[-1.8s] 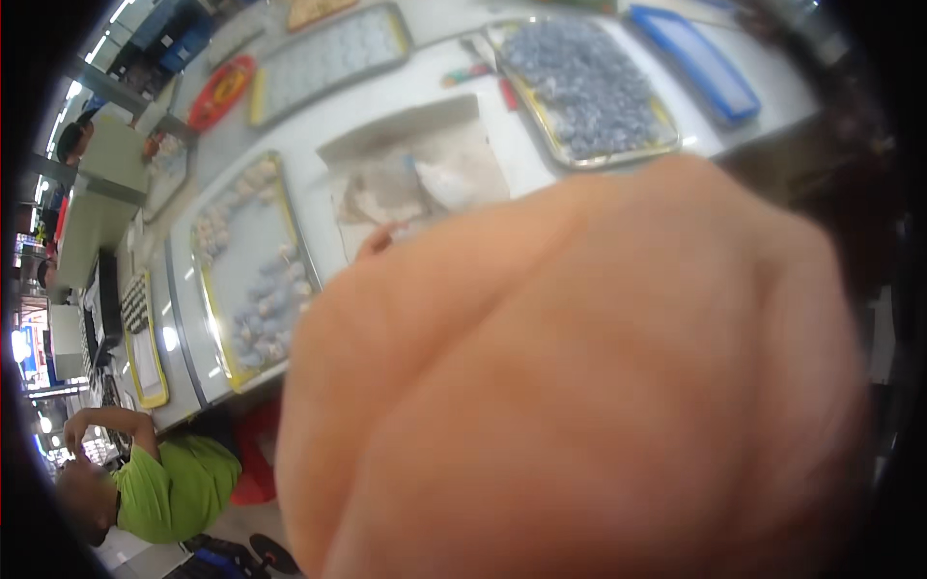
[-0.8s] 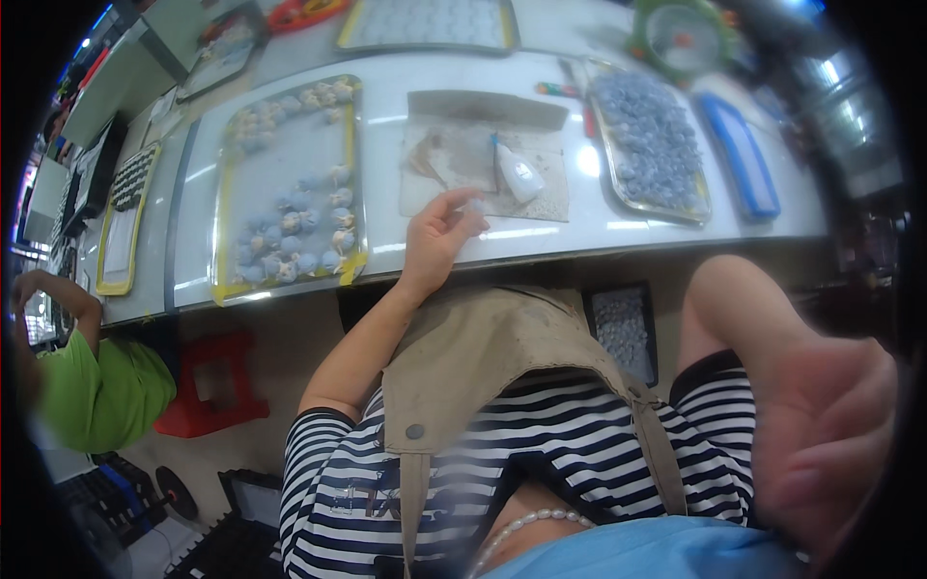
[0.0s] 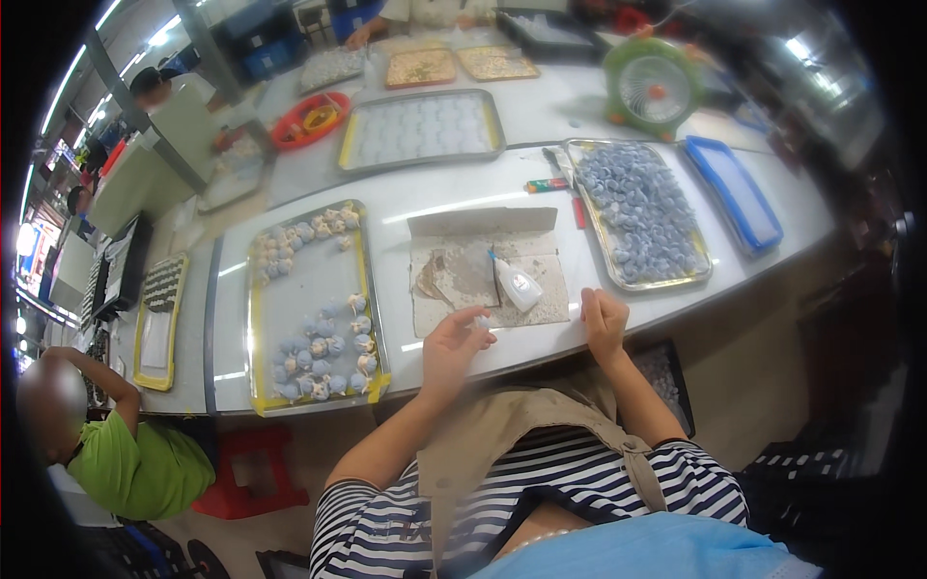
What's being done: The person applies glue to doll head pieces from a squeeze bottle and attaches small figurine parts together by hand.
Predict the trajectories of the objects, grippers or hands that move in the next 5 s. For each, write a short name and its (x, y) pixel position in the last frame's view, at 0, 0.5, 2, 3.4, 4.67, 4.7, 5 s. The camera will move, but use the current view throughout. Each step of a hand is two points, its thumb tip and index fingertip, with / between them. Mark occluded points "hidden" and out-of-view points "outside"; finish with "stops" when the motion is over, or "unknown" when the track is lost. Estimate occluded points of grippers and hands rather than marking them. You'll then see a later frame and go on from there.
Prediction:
small doll head with light blue hair: (479, 323) (528, 234) (503, 202) (512, 204) (496, 227) stops
left hand: (483, 330)/(483, 311) (535, 242)/(531, 217) (506, 204)/(501, 189) (511, 205)/(513, 196) (497, 230)/(491, 213) (500, 232)/(494, 215) (495, 234)/(490, 221)
right hand: (585, 292)/(587, 313) (587, 208)/(587, 240) (569, 192)/(569, 219) (561, 186)/(560, 212) (551, 216)/(543, 227) (549, 218)/(542, 229) (566, 208)/(562, 227)

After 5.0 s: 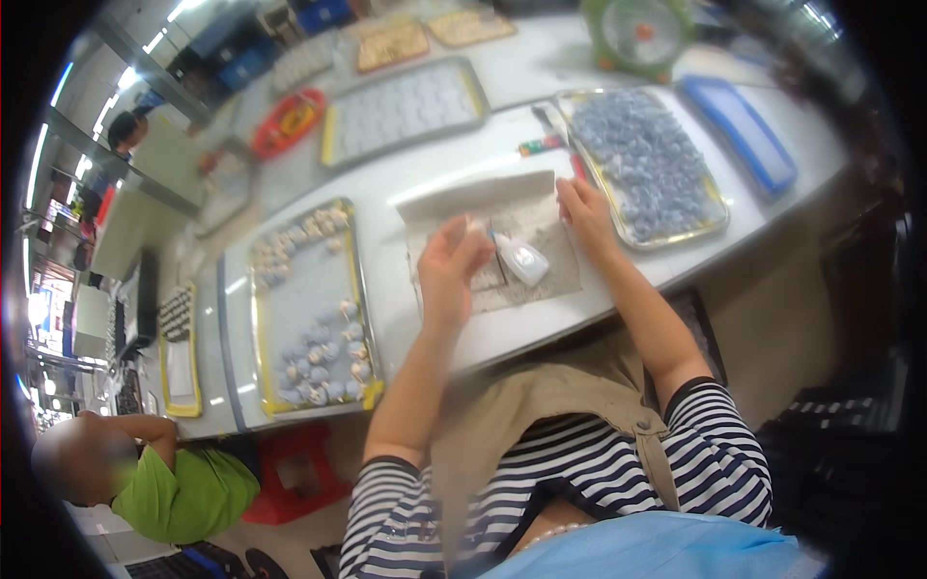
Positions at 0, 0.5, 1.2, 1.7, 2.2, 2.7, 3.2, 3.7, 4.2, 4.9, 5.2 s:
small doll head with light blue hair: (477, 227) (509, 256) (510, 275) (467, 264) (464, 293) (469, 310) (480, 315) stops
white squeeze glue bottle with blue tip: (523, 262) (523, 262) (523, 262) (523, 262) (515, 261) (563, 276) (573, 300) (571, 307) (571, 302) (580, 294) (577, 295)
left hand: (475, 235)/(468, 217) (497, 265)/(504, 235) (500, 285)/(502, 254) (469, 274)/(465, 248) (469, 302)/(462, 277) (477, 316)/(473, 296) (486, 325)/(477, 302) stops
right hand: (563, 182)/(561, 205) (592, 176)/(587, 209) (598, 191)/(590, 222) (531, 237)/(531, 230) (504, 283)/(512, 261) (532, 294)/(538, 280) (534, 310)/(546, 293) (521, 319)/(539, 302) (521, 315)/(539, 299) (530, 304)/(547, 291) (528, 307)/(545, 295)

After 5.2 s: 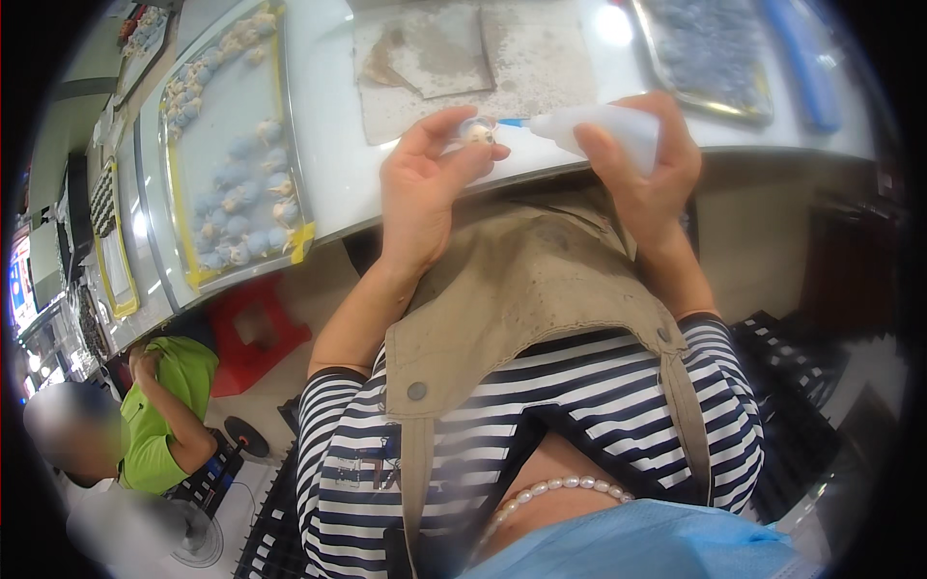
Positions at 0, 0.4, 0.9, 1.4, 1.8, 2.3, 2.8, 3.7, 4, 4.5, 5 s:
small doll head with light blue hair: (470, 127) (466, 122) (573, 77) (626, 147) (608, 110) (571, 106) (567, 109) (580, 107) (581, 109) (577, 110) (584, 106)
white squeeze glue bottle with blue tip: (604, 133) (594, 124) (545, 49) stops
light blue doll hair piece: hidden hidden hidden hidden outside (589, 107) (577, 116) (590, 109) (590, 112) (585, 111) (593, 105)
right hand: (575, 131)/(614, 117) (564, 119)/(602, 108) (690, 1)/outside (765, 11)/outside (772, 1)/outside (593, 129)/(598, 98) (594, 138)/(607, 117) (608, 129)/(616, 109) (607, 128)/(617, 111) (600, 132)/(610, 116) (610, 125)/(623, 113)

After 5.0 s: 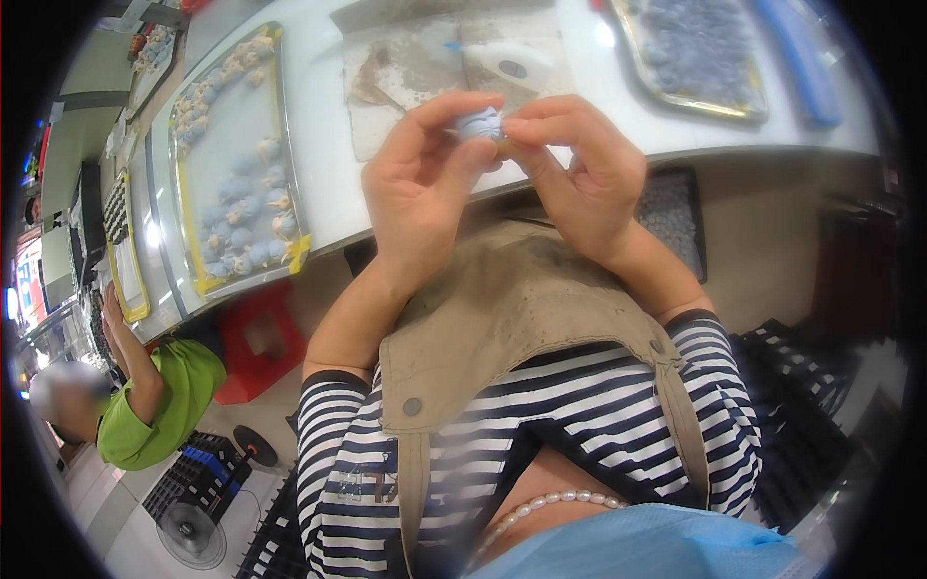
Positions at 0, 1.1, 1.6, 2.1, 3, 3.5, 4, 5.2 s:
small doll head with light blue hair: (478, 127) (510, 123) (480, 149) (528, 164) hidden hidden hidden hidden
light blue doll hair piece: (487, 124) (520, 119) (488, 142) (537, 161) hidden hidden hidden hidden
left hand: (490, 144)/(483, 100) (529, 145)/(516, 89) (486, 174)/(479, 106) (522, 187)/(540, 138) (200, 36)/(192, 6) unknown
right hand: (512, 140)/(518, 127) (550, 137)/(559, 121) (491, 174)/(458, 79) (527, 181)/(498, 111) unknown

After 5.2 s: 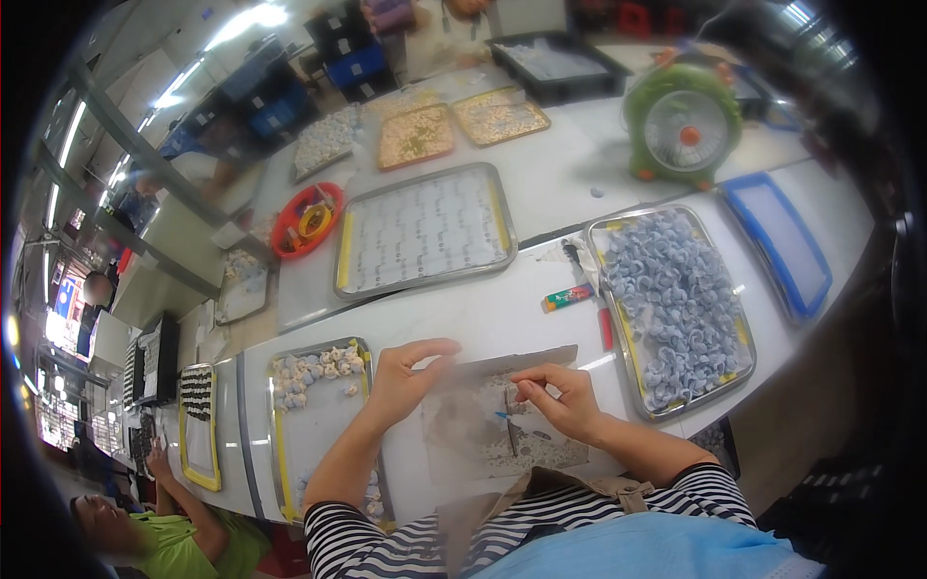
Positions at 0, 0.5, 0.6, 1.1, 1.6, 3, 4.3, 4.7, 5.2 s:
left hand: (452, 361)/(458, 347) (423, 380)/(429, 367) (387, 390)/(394, 378) (383, 414)/(390, 403) (395, 416)/(401, 405) unknown
right hand: (527, 386)/(518, 378) (506, 400)/(498, 393) (475, 408)/(468, 401) (491, 413)/(485, 406) unknown

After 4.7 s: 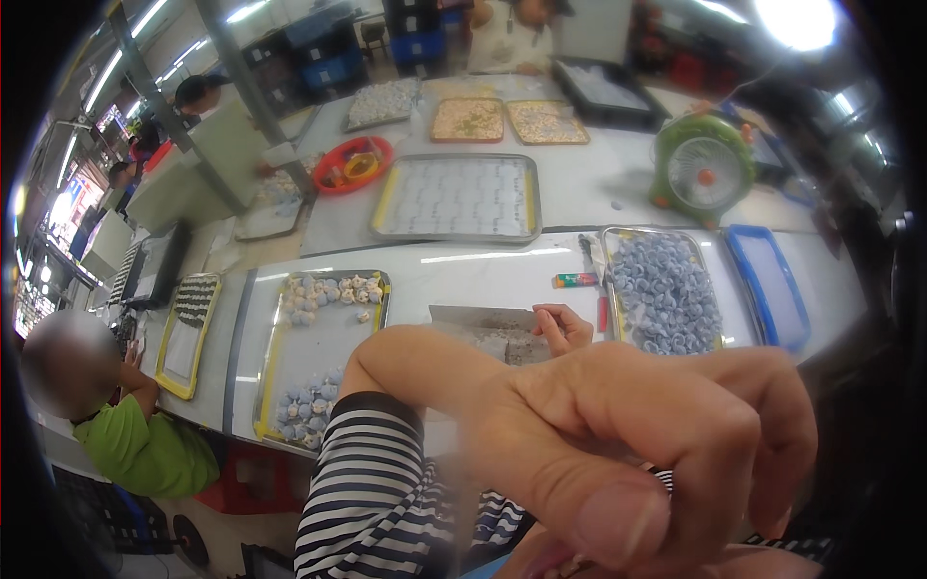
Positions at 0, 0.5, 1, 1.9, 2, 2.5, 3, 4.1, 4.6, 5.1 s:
left hand: (526, 569)/(743, 552) outside outside (461, 475)/(521, 481) (542, 475)/(599, 465) (567, 538)/(618, 532) (604, 532)/(617, 528) (572, 522)/(581, 521) (507, 492)/(511, 500) (471, 481)/(473, 489)
right hand: (542, 313)/(537, 308) (539, 316)/(539, 312) (546, 314)/(543, 309) (548, 311)/(545, 306) (548, 312)/(545, 308) (551, 316)/(543, 314) (544, 319)/(539, 318) (526, 321)/(523, 321) (535, 316)/(531, 317) (528, 323)/(525, 324)

